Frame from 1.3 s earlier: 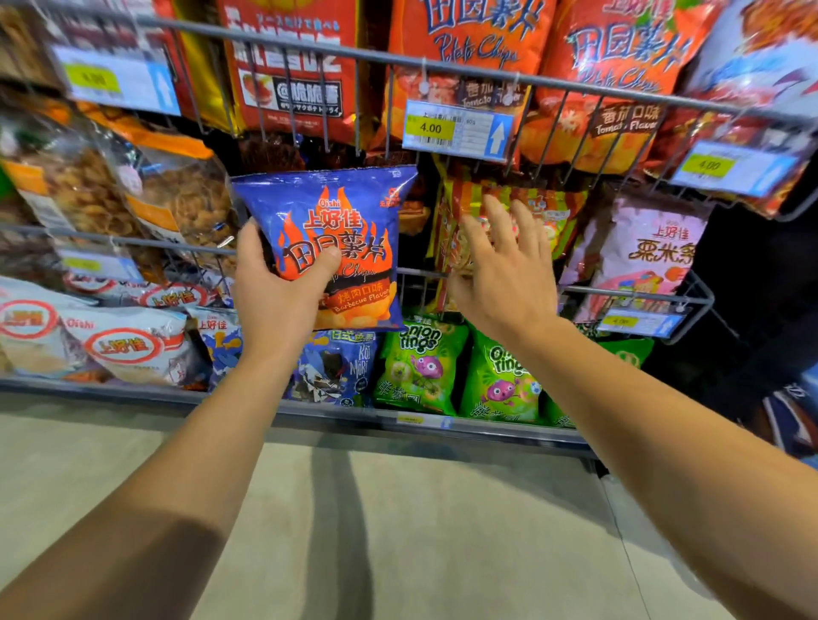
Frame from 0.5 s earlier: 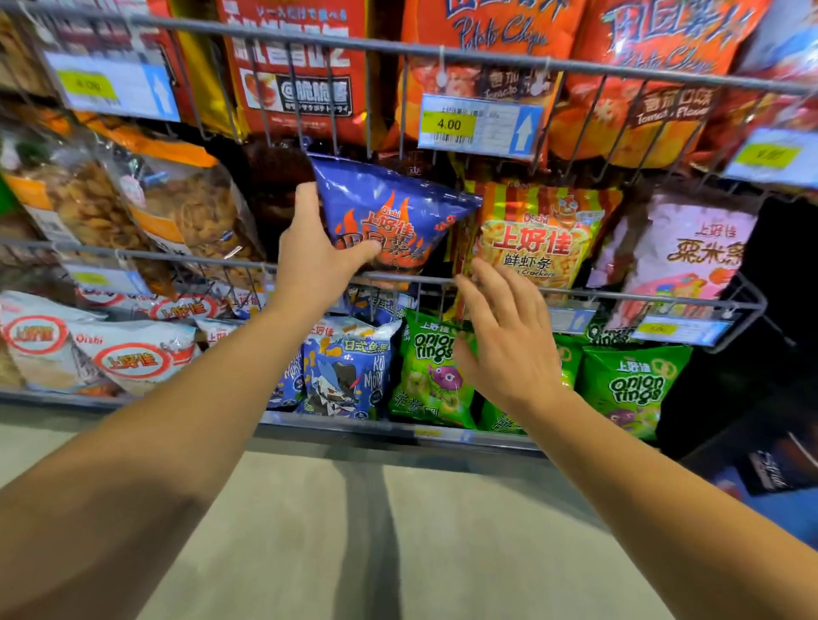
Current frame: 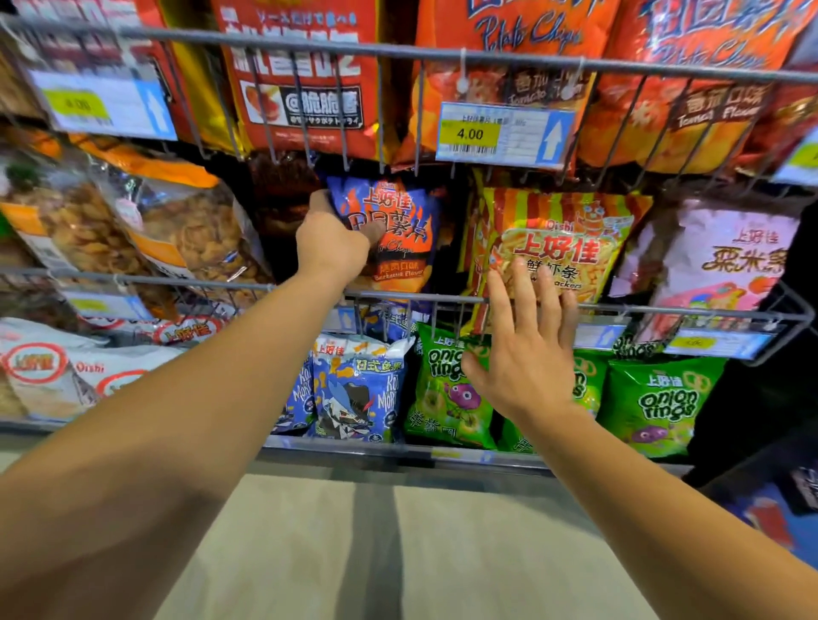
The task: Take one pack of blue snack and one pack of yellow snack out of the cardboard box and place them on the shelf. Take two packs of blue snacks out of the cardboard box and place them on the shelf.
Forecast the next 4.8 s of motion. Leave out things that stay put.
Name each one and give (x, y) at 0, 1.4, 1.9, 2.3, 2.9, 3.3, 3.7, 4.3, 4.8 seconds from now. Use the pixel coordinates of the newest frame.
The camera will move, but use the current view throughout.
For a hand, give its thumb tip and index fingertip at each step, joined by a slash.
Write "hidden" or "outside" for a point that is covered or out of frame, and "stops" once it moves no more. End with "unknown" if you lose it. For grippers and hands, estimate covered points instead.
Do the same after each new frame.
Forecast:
blue barbecue chip bag: (390, 235) (420, 228) (413, 227) (408, 220) hidden hidden hidden hidden hidden
left hand: (379, 221)/(340, 203) (429, 241)/(398, 187) (441, 254)/(433, 213) (445, 259)/(436, 219) unknown

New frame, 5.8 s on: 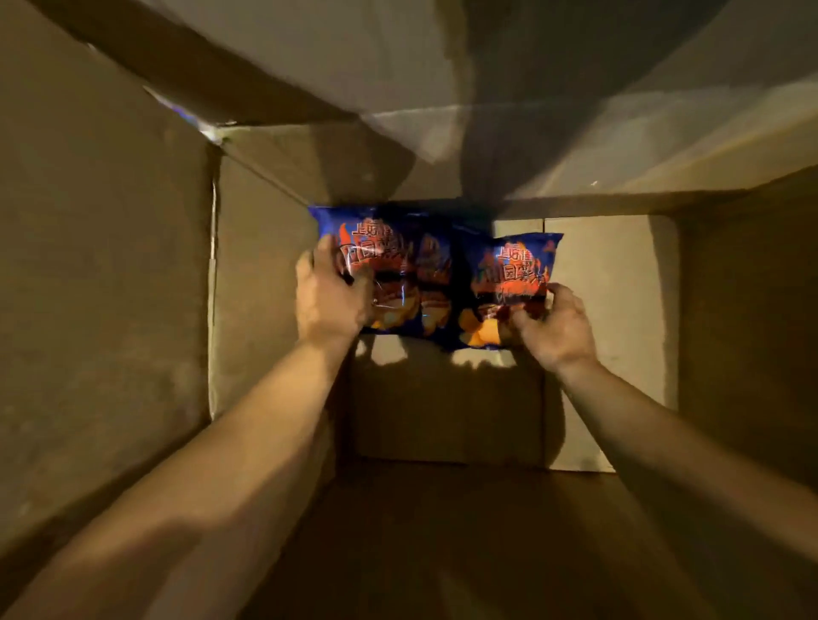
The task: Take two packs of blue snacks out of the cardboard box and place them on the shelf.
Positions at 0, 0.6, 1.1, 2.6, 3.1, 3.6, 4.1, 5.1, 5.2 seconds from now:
blue barbecue chip bag: (507, 290) (564, 329) hidden hidden hidden hidden outside outside outside
blue barbecue chip bag: (372, 271) (381, 323) hidden hidden hidden hidden outside outside outside
left hand: (370, 261)/(341, 248) (388, 311)/(321, 266) unknown
right hand: (512, 309)/(542, 291) (548, 327)/(598, 306) unknown

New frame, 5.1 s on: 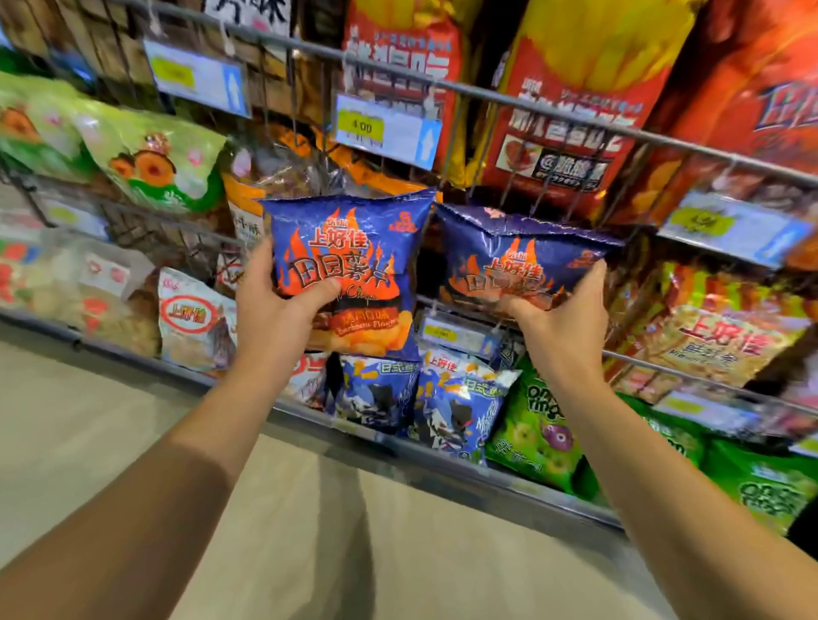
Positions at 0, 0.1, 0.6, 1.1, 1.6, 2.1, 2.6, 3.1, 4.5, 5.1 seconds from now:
blue barbecue chip bag: (515, 271) (514, 275) (485, 255) (470, 242) (471, 243) (461, 247) (447, 254) hidden hidden hidden
blue barbecue chip bag: (346, 272) (351, 281) (363, 294) (362, 293) (361, 295) (452, 291) (559, 259) (492, 271) (471, 253) hidden
left hand: (337, 286)/(310, 240) (345, 292)/(315, 246) (350, 302)/(323, 252) (352, 301)/(328, 252) (350, 305)/(326, 257) (439, 307)/(397, 234) (417, 322)/(401, 259) (417, 350)/(405, 279) (407, 368)/(398, 296) unknown
right hand: (502, 296)/(558, 260) (499, 299)/(549, 274) (478, 256)/(527, 254) (456, 239)/(509, 243) (480, 259)/(510, 217) (440, 315)/(471, 275) (539, 278)/(606, 258) (489, 272)/(528, 274) (479, 361)/(522, 292) unknown

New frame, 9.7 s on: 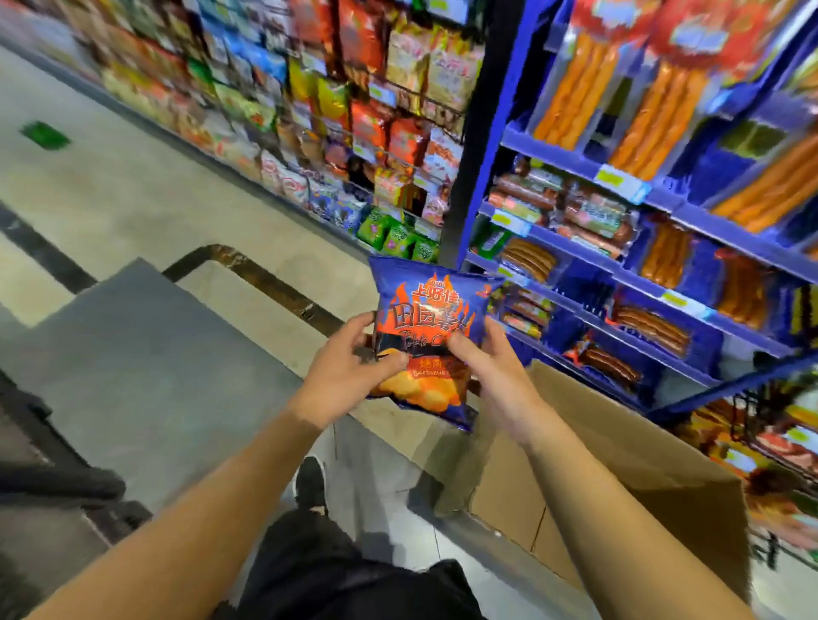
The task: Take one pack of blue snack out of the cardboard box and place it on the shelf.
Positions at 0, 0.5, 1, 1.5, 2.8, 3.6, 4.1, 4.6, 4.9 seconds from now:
blue barbecue chip bag: (426, 339) (229, 229) (232, 147) (268, 97) (342, 190) (353, 169) (359, 172) stops
left hand: (411, 358)/(388, 316) (129, 238)/(122, 199) (155, 141)/(151, 102) (230, 90)/(232, 66) (339, 189)/(339, 181) (348, 172)/(344, 161) (352, 175)/(350, 164) (359, 169)/(348, 169) (357, 172)/(347, 161)
right hand: (443, 337)/(455, 319) (220, 219)/(244, 204) (226, 138)/(245, 130) (265, 90)/(283, 85) (365, 215)/(375, 193) stops

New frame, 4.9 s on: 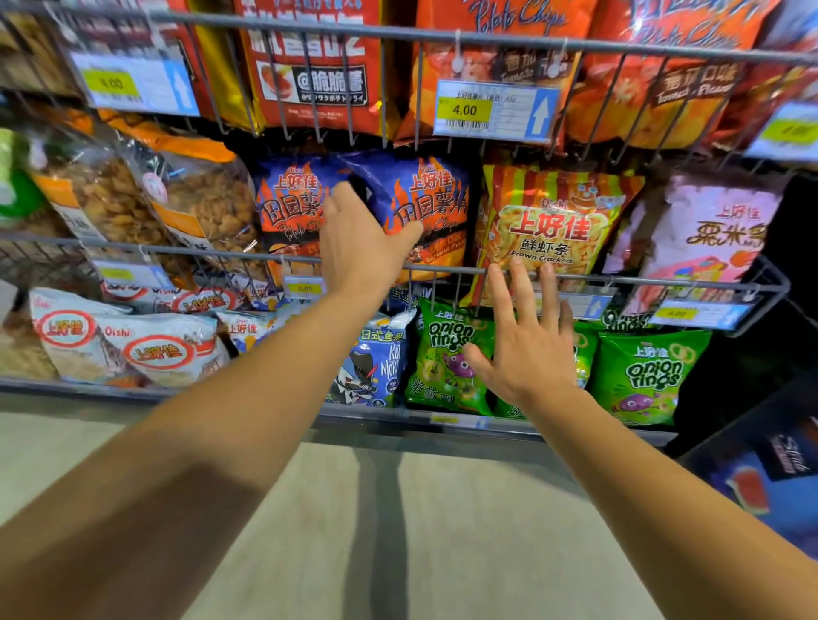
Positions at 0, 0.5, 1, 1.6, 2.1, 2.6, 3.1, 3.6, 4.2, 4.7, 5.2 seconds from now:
left hand: (417, 218)/(360, 199) (400, 225)/(424, 162) (347, 227)/(345, 146) (326, 237)/(328, 167) (349, 239)/(349, 161) (324, 224)/(338, 175) (336, 213)/(328, 172) (234, 237)/(230, 215) (169, 197)/(144, 171) (195, 205)/(138, 171) (276, 252)/(271, 208)
right hand: (464, 338)/(501, 260) (461, 339)/(502, 261) (420, 298)/(432, 240) (393, 229)/(417, 175) (398, 220)/(391, 154) (410, 236)/(393, 159) (398, 232)/(405, 188) (318, 239)/(340, 196) (222, 190)/(250, 173) (213, 178)/(228, 202) (366, 235)/(369, 206)

